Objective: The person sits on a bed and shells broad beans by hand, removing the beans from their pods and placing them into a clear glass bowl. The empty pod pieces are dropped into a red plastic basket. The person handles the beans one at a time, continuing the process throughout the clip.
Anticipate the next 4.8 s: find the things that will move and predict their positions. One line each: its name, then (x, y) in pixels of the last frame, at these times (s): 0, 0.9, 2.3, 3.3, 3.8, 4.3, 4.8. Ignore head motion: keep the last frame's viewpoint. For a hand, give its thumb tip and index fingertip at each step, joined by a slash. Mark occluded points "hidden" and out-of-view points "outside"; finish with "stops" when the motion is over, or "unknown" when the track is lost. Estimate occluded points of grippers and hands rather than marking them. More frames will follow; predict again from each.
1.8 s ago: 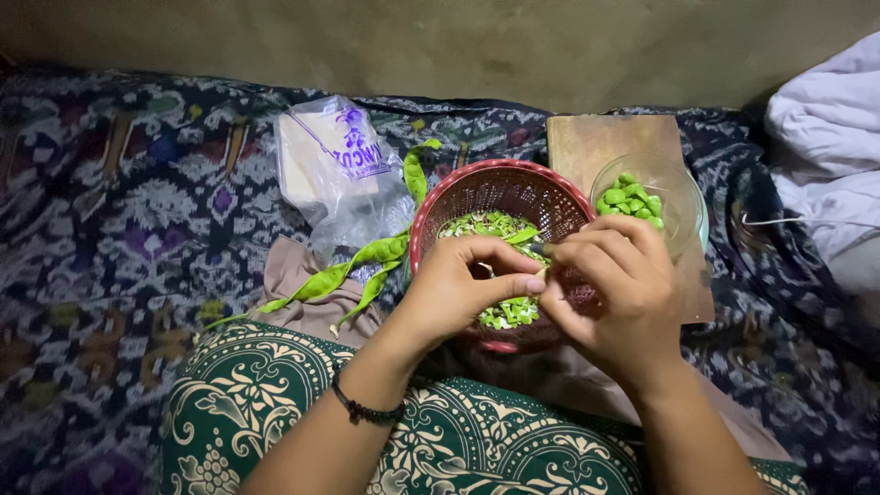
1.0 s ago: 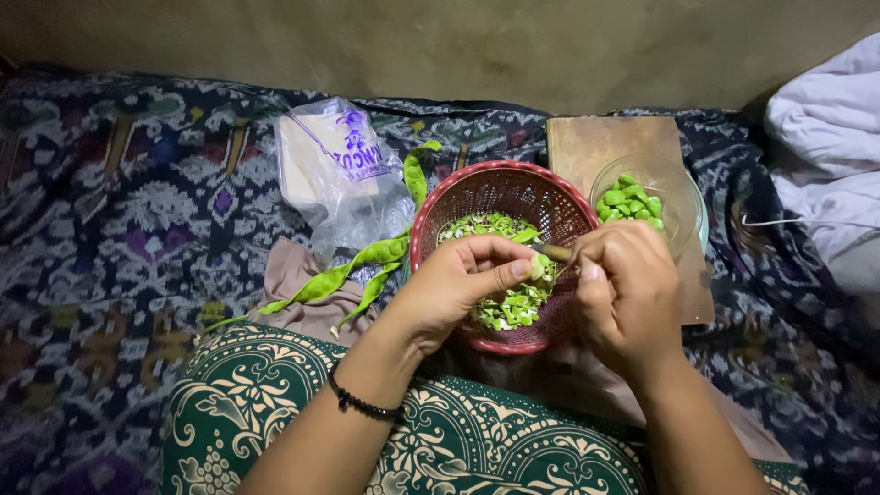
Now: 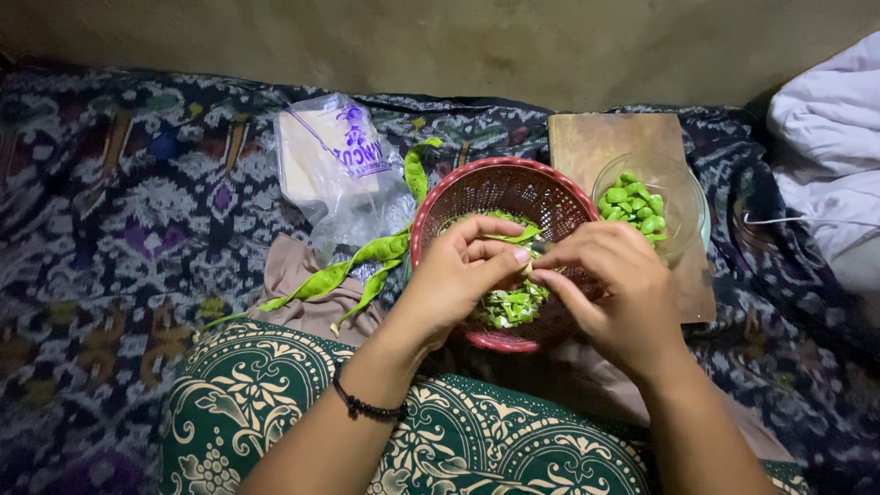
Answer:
left hand: (517, 255)/(520, 234) (522, 260)/(526, 235) (519, 256)/(514, 237) (522, 257)/(509, 235) (525, 258)/(520, 229) (525, 258)/(519, 228) (519, 256)/(511, 216)
right hand: (538, 277)/(549, 261) (545, 281)/(548, 270) (547, 278)/(549, 268) (538, 275)/(549, 256) (557, 264)/(560, 257) (597, 250)/(587, 263) (546, 262)/(550, 246)

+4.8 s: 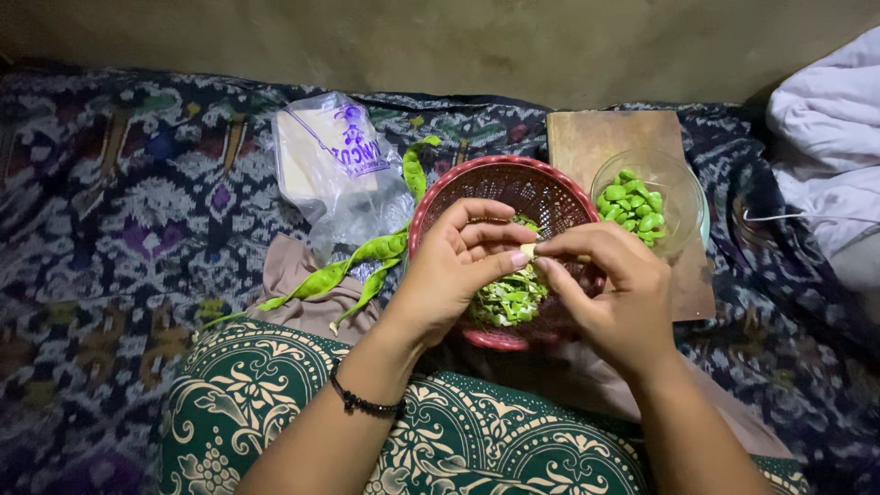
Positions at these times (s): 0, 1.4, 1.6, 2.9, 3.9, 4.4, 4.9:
left hand: (518, 255)/(510, 215) (515, 250)/(501, 196) (518, 252)/(507, 200) (524, 261)/(515, 214) (510, 250)/(505, 203) (513, 254)/(505, 216) (514, 253)/(507, 217)

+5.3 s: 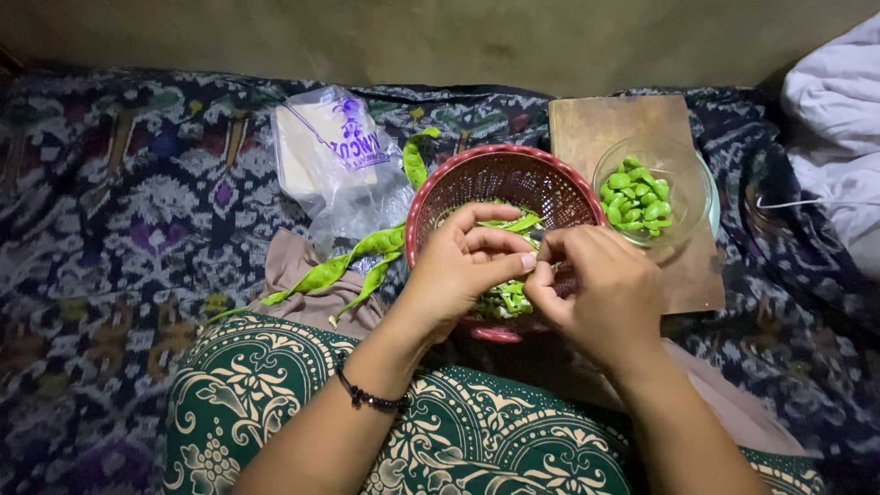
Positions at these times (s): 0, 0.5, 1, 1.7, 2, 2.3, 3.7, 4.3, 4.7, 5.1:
left hand: (523, 260)/(516, 215) (518, 254)/(518, 212) (515, 249)/(503, 204) (526, 261)/(519, 212) (524, 257)/(521, 212) (521, 254)/(518, 209) (525, 264)/(528, 257) (529, 266)/(529, 254) (532, 267)/(533, 260) (520, 249)/(526, 243)
right hand: (538, 263)/(548, 249) (588, 234)/(579, 249) (537, 261)/(542, 245) (548, 258)/(554, 244) (558, 253)/(560, 246) (592, 246)/(583, 253) (545, 261)/(553, 242) (542, 258)/(549, 243) (547, 265)/(557, 248) (580, 251)/(575, 249)

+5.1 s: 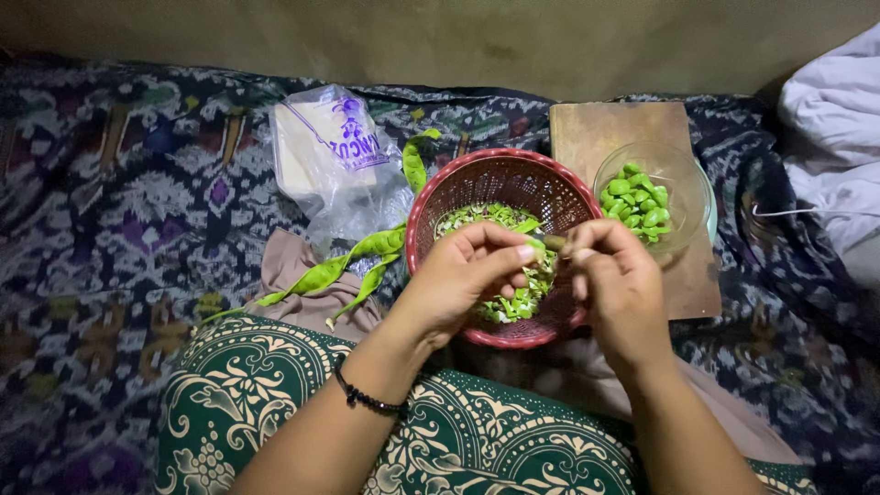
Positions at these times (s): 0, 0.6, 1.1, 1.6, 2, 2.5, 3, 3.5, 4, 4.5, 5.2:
small broad bean: (536, 250) (517, 244) (528, 246) (533, 250) (535, 251) (542, 252) (537, 255) (538, 252) (532, 257) (532, 252) (540, 249)
left hand: (524, 252)/(529, 246) (509, 243)/(507, 238) (522, 251)/(519, 243) (523, 254)/(525, 248) (528, 260)/(526, 251) (525, 253)/(532, 249) (533, 261)/(539, 246) (522, 251)/(530, 253) (507, 232)/(514, 222) (522, 258)/(514, 227) (521, 255)/(515, 223)
right hand: (583, 256)/(578, 254) (557, 256)/(567, 251) (549, 259)/(555, 243) (544, 260)/(557, 253) (547, 264)/(559, 256) (563, 265)/(568, 258) (550, 264)/(556, 240) (546, 266)/(549, 245) (548, 267)/(552, 245) (569, 253)/(559, 239) (563, 253)/(565, 241)

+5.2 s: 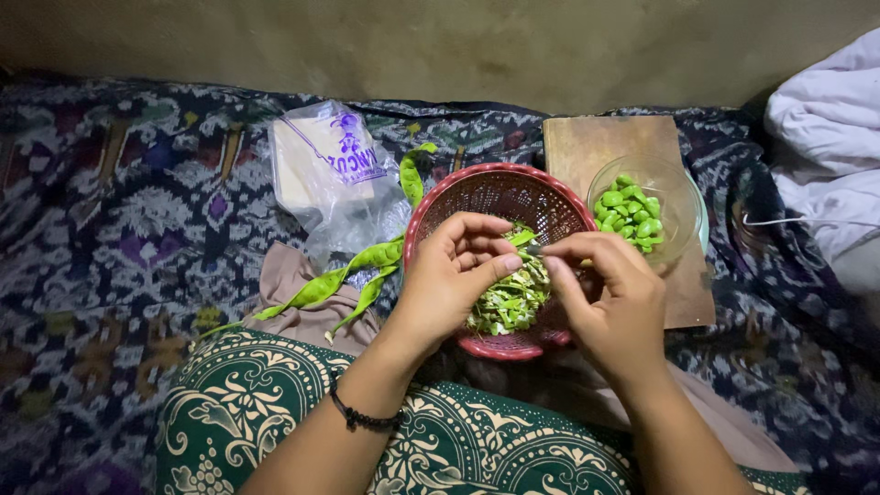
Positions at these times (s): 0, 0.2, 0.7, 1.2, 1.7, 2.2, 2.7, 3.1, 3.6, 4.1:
small broad bean: (531, 256) (534, 255) (533, 255) (673, 205) hidden hidden hidden hidden hidden hidden
wooden-handled knife: (535, 250) (535, 250) (535, 250) (535, 250) (535, 250) (535, 250) (546, 236) (554, 225) (566, 216) (550, 254)
long twisted green bean pod: (326, 283) (326, 283) (326, 283) (326, 283) (326, 283) (326, 283) (350, 264) (349, 266) (321, 241) (456, 281)
left hand: (512, 262)/(506, 231) (512, 260)/(506, 228) (513, 262)/(509, 226) (509, 256)/(503, 220) (478, 215)/(474, 192) (375, 198)/(366, 183) (393, 249)/(391, 231) (405, 260)/(394, 228) (355, 204)/(342, 190) (498, 284)/(489, 271)
right hand: (553, 259)/(555, 248) (554, 257)/(559, 245) (553, 264)/(559, 248) (693, 216)/(699, 220) (656, 222)/(663, 218) (562, 260)/(559, 232) (550, 250)/(541, 235) (547, 236)/(552, 211) (578, 228)/(572, 191) (562, 245)/(544, 205)

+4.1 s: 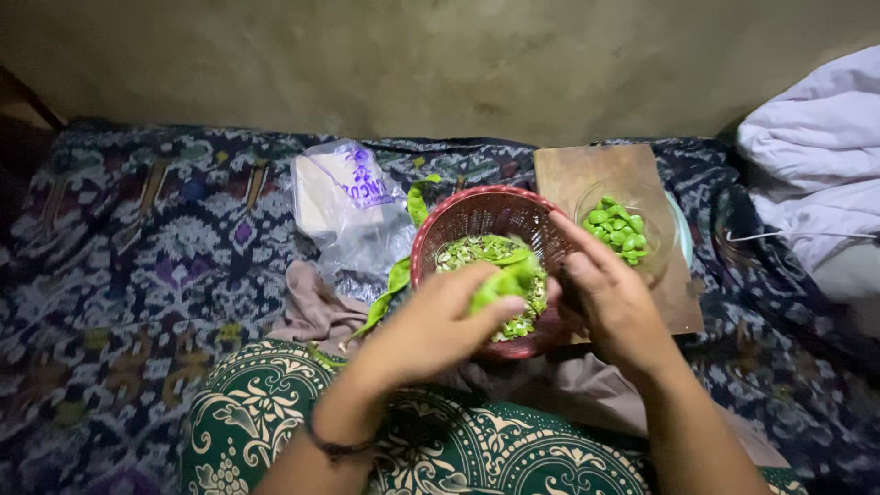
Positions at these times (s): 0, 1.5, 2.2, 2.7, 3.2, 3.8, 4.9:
wooden-handled knife: (567, 272) (538, 291) (565, 296) (577, 291) (652, 251) (573, 283) (537, 261)
long twisted green bean pod: (481, 298) (505, 298) (518, 327) (515, 330) (381, 228) (388, 248) (388, 248)
short green pod segment: hidden hidden (584, 270) (568, 290) (639, 242) (549, 292) (522, 276)
left hand: (513, 301)/(503, 288) (535, 321)/(545, 296) (546, 358)/(555, 318) (533, 361)/(561, 310) (417, 231)/(401, 182) (541, 298)/(534, 261) (510, 268)/(508, 255)
right hand: (574, 262)/(555, 223) (548, 305)/(551, 263) (596, 279)/(551, 279) (609, 264)/(558, 296) (690, 230)/(622, 246) (598, 262)/(542, 305) (533, 289)/(535, 235)

